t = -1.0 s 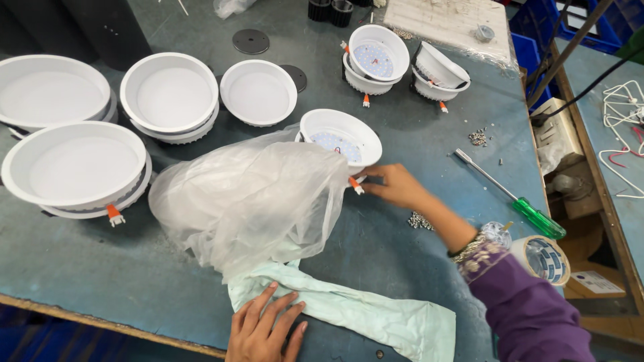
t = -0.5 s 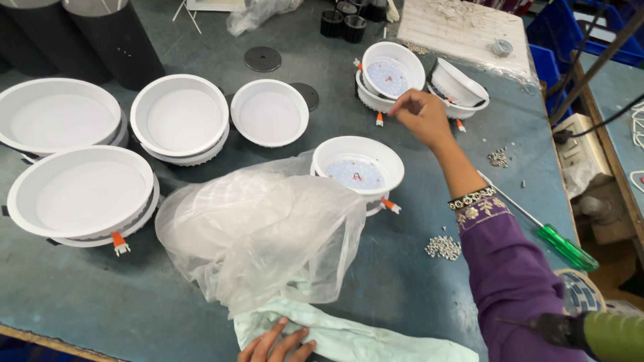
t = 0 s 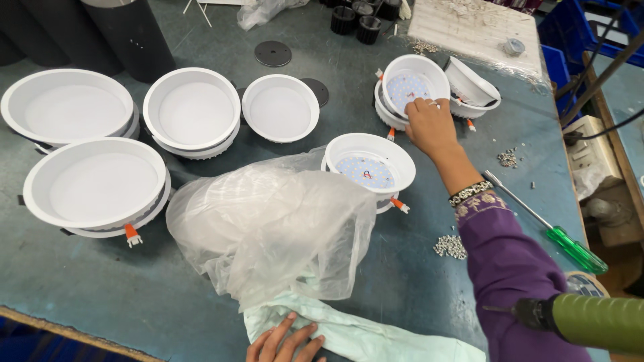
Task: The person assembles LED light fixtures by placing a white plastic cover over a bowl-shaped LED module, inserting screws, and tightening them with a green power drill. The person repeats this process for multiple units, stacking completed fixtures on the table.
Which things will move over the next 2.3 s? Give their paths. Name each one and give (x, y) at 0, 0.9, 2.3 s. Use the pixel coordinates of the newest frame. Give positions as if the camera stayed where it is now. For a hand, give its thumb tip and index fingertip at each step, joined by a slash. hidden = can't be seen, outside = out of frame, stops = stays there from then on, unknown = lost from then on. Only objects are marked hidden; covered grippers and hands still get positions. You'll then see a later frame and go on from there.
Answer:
stack of white LED modules: (413, 90) (452, 203) (452, 203)
left hand: (322, 348)/(318, 336) (310, 351)/(307, 333) (310, 357)/(306, 341)
right hand: (403, 126)/(406, 111) outside/(395, 350) (467, 190)/(470, 175)

